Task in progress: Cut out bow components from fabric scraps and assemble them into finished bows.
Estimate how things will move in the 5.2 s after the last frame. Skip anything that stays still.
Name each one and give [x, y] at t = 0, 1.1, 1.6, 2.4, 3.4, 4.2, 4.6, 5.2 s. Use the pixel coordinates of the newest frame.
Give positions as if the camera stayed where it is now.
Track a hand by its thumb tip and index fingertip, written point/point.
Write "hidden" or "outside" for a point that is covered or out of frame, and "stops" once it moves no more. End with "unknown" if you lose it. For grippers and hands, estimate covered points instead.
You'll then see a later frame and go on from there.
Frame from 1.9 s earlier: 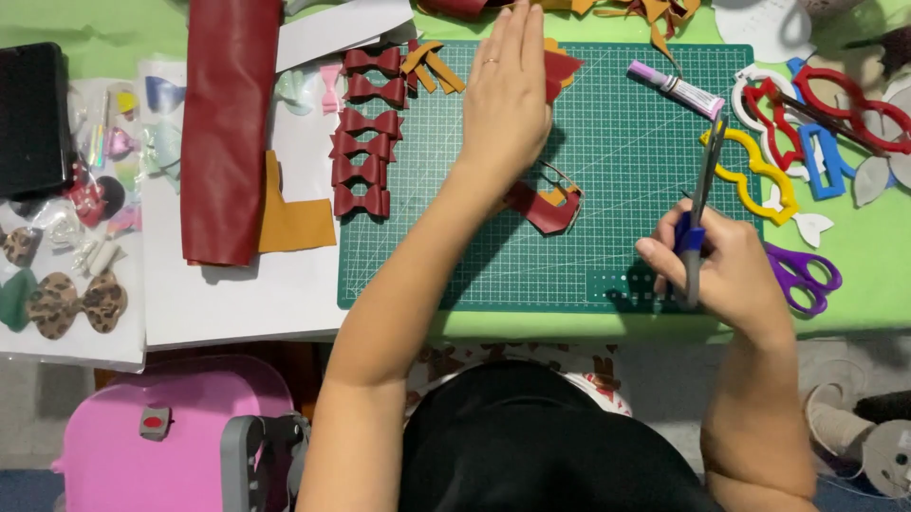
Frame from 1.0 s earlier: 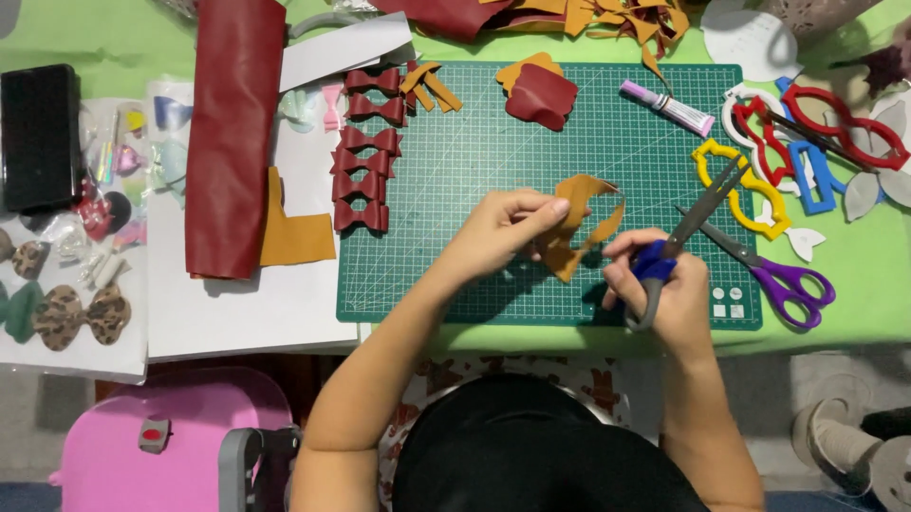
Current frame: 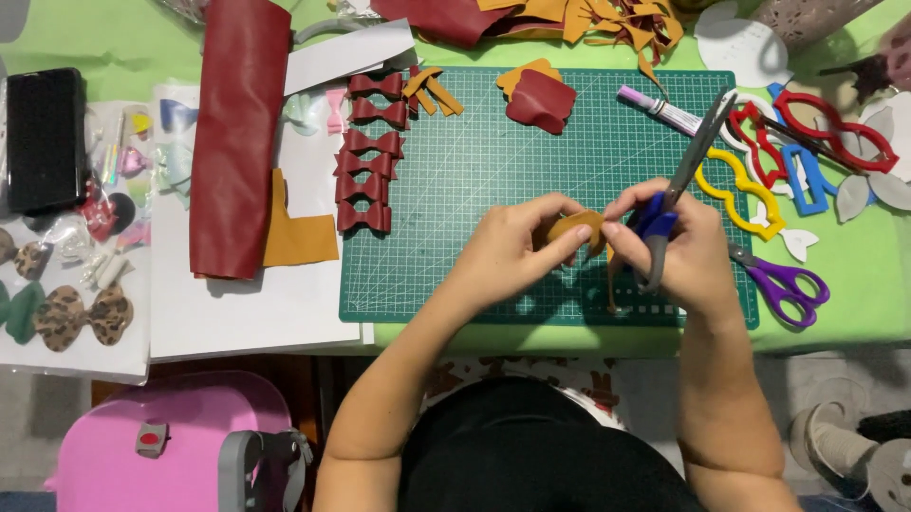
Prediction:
blue and grey scissors: [669, 202] [631, 242] [608, 273] stops
red and tan leather scrap: [578, 230] [564, 182] [577, 194] [578, 196] [583, 202] [584, 207] [582, 218] [582, 221]
left hand: [581, 233]/[587, 223] [578, 208]/[569, 220] [581, 225]/[570, 237] [581, 231]/[568, 247] [583, 215]/[581, 225] stops
right hand: [596, 235]/[606, 215] [578, 274]/[586, 271] [568, 307]/[579, 293] [562, 306]/[580, 304] [567, 298]/[585, 304] stops

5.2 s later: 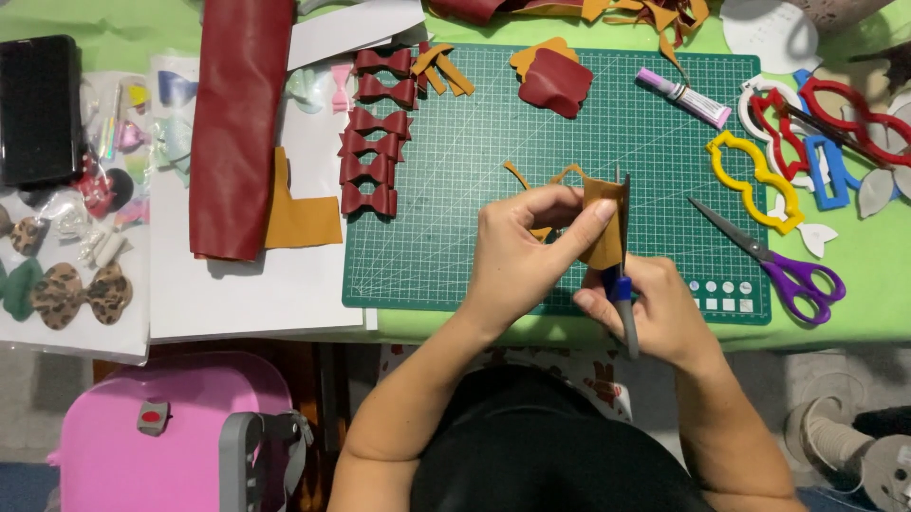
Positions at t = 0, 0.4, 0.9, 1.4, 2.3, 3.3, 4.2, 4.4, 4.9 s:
blue and grey scissors: [622, 270] [620, 268] [624, 263] [625, 260] [628, 257] [636, 257] stops
right hand: [574, 294]/[595, 301] [574, 296]/[595, 303] [576, 285]/[598, 299] [577, 286]/[596, 294] [584, 282]/[601, 294] [606, 304]/[622, 290] [605, 305]/[619, 290] [603, 302]/[621, 293] [601, 299]/[622, 300]

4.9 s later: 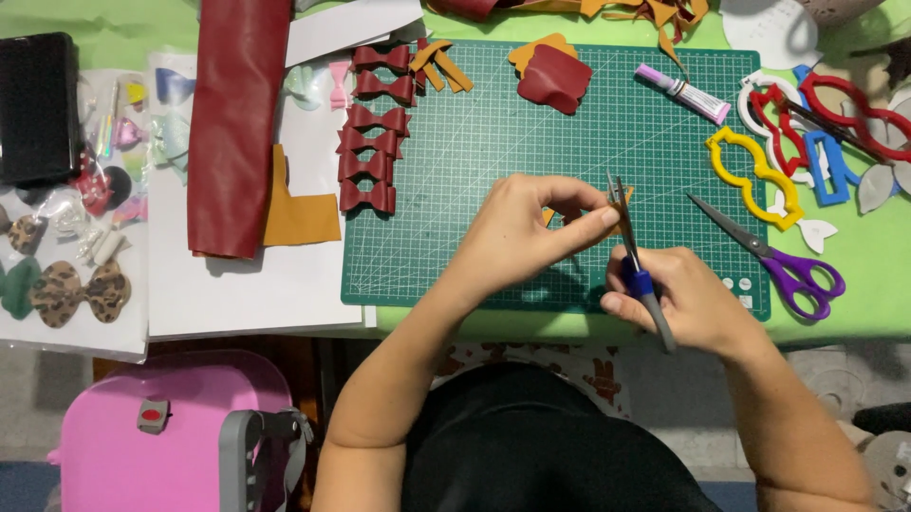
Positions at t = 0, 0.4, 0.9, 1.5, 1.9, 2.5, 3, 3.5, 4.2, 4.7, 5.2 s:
blue and grey scissors: [633, 262] [629, 256] [627, 250] [642, 200] [609, 152] [627, 179] [663, 176] [643, 246] [591, 271] stops
red and tan leather scrap: [605, 216] [605, 221] [609, 225] [555, 209] [504, 240] [561, 236] [560, 180] [562, 183] [570, 188] [574, 191] [579, 194]
thin jagged red leather offcut: hidden hidden hidden [592, 164] [570, 165] [595, 168] stops
left hand: [614, 214]/[613, 226] [608, 220]/[613, 223] [610, 222]/[614, 226] [574, 189]/[565, 210] [529, 219]/[528, 233] [603, 200]/[590, 161] [567, 221]/[561, 217] [563, 204]/[562, 205] [568, 218]/[566, 221] [572, 226]/[570, 228] [576, 230]/[575, 232]
right hand: [599, 299]/[621, 300] [593, 294]/[614, 291] [591, 287]/[613, 290] [594, 230]/[622, 215] [600, 176]/[612, 172] [582, 235]/[610, 215] [589, 206]/[630, 196] [590, 282]/[605, 272] [554, 307]/[569, 298] [555, 303]/[573, 297] [558, 303]/[578, 303]

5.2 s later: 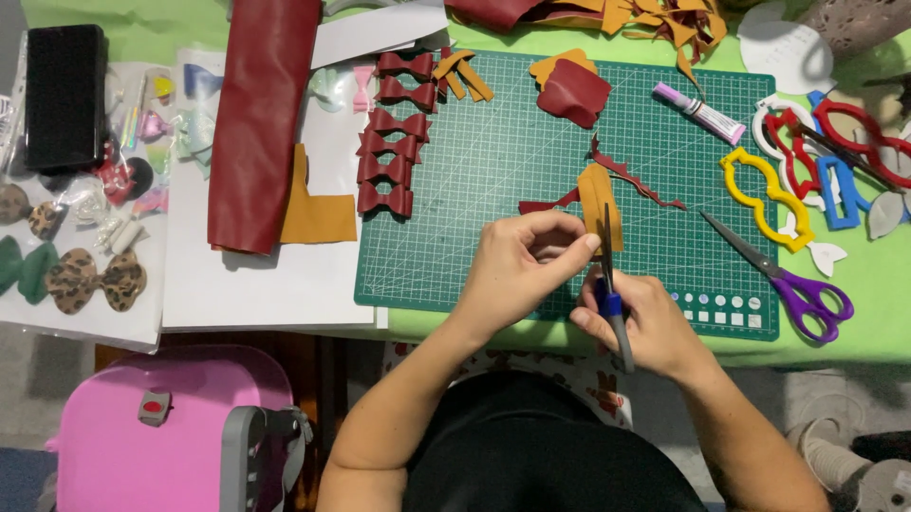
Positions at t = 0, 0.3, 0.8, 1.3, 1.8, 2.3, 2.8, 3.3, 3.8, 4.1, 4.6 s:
red and tan leather scrap: [599, 208] [603, 208] [605, 215] [606, 215] [609, 217] [610, 218] [613, 222] stops
left hand: [596, 243]/[593, 245] [595, 240]/[592, 240] [597, 238]/[593, 238] [595, 239]/[593, 238] [597, 223]/[593, 222] [598, 229]/[593, 224] [597, 230]/[594, 228] [601, 234]/[598, 232] [600, 235]/[600, 234] stops

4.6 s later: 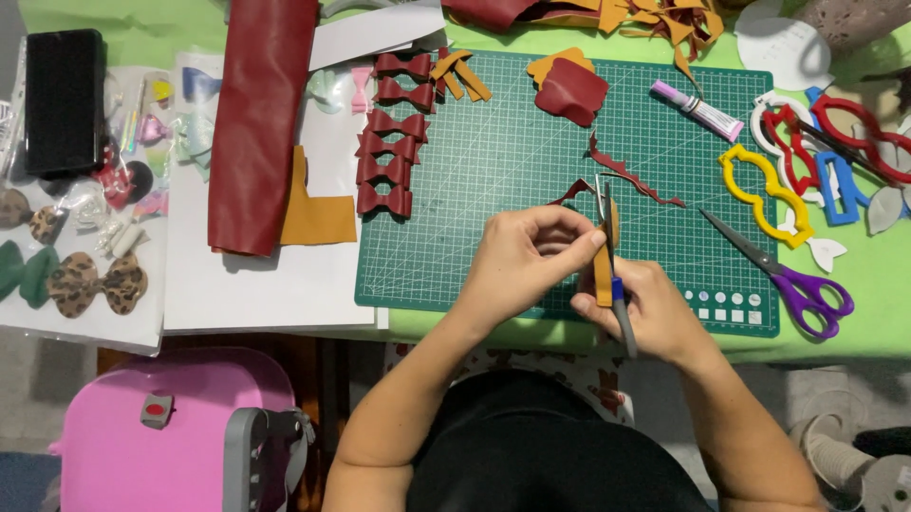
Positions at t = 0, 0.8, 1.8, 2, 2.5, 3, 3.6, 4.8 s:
blue and grey scissors: [613, 273] [626, 265] [650, 260] [654, 257] [664, 251] [667, 243] [714, 246] [693, 234]
red and tan leather scrap: [611, 225] [602, 173] [602, 173] [602, 173] [602, 173] [602, 173] [602, 173] [631, 255]
short rectangular leather strip: [602, 277] [577, 248] [658, 218] [664, 216] [673, 205] [673, 210] hidden [464, 76]
left hand: [597, 238]/[596, 238] [581, 227]/[585, 217] [640, 217]/[642, 215] [647, 216]/[649, 216] [657, 214]/[659, 215] [659, 212]/[661, 214] [516, 87]/[503, 54] [577, 240]/[582, 245]
right hand: [569, 306]/[598, 312] [579, 302]/[600, 298] [612, 297]/[631, 292] [616, 291]/[634, 291] [628, 274]/[640, 291] [634, 264]/[643, 284] [669, 256]/[667, 273] [628, 242]/[647, 244]

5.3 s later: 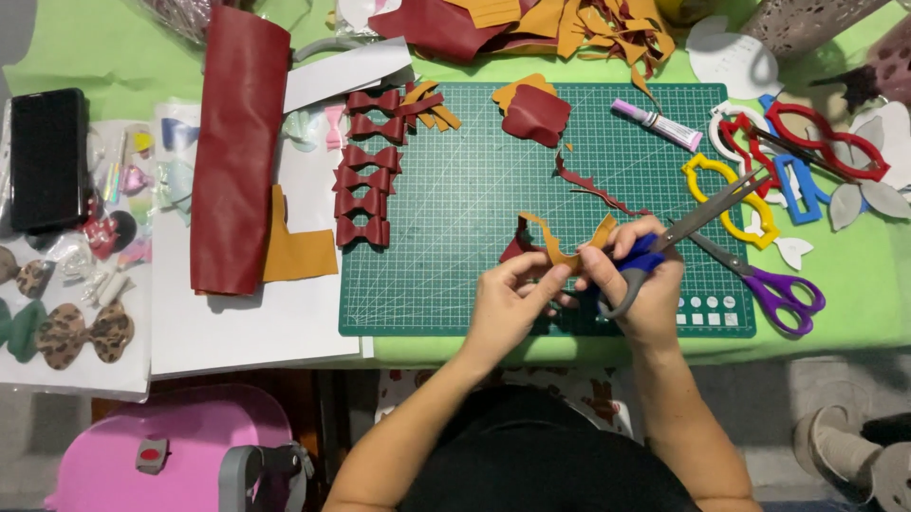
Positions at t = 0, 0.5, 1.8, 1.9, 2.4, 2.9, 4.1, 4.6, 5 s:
blue and grey scissors: [659, 245] [661, 236] [594, 311] [593, 310] [589, 305] stops
red and tan leather scrap: [564, 256] [557, 244] [539, 229] [542, 232] [536, 231] [534, 230] [541, 232] stops
left hand: [568, 268]/[566, 264] [529, 233]/[539, 233] [554, 252]/[551, 250] [558, 257]/[554, 255] [557, 260]/[552, 258] [552, 264]/[551, 264] [550, 257]/[549, 254] [558, 260]/[554, 260] [557, 264]/[555, 263]
right hand: [588, 243]/[614, 252] [592, 247]/[622, 254] [571, 342]/[586, 340] [567, 343]/[584, 338] [563, 338]/[582, 335] [556, 336]/[574, 331] [561, 335]/[579, 337] stops

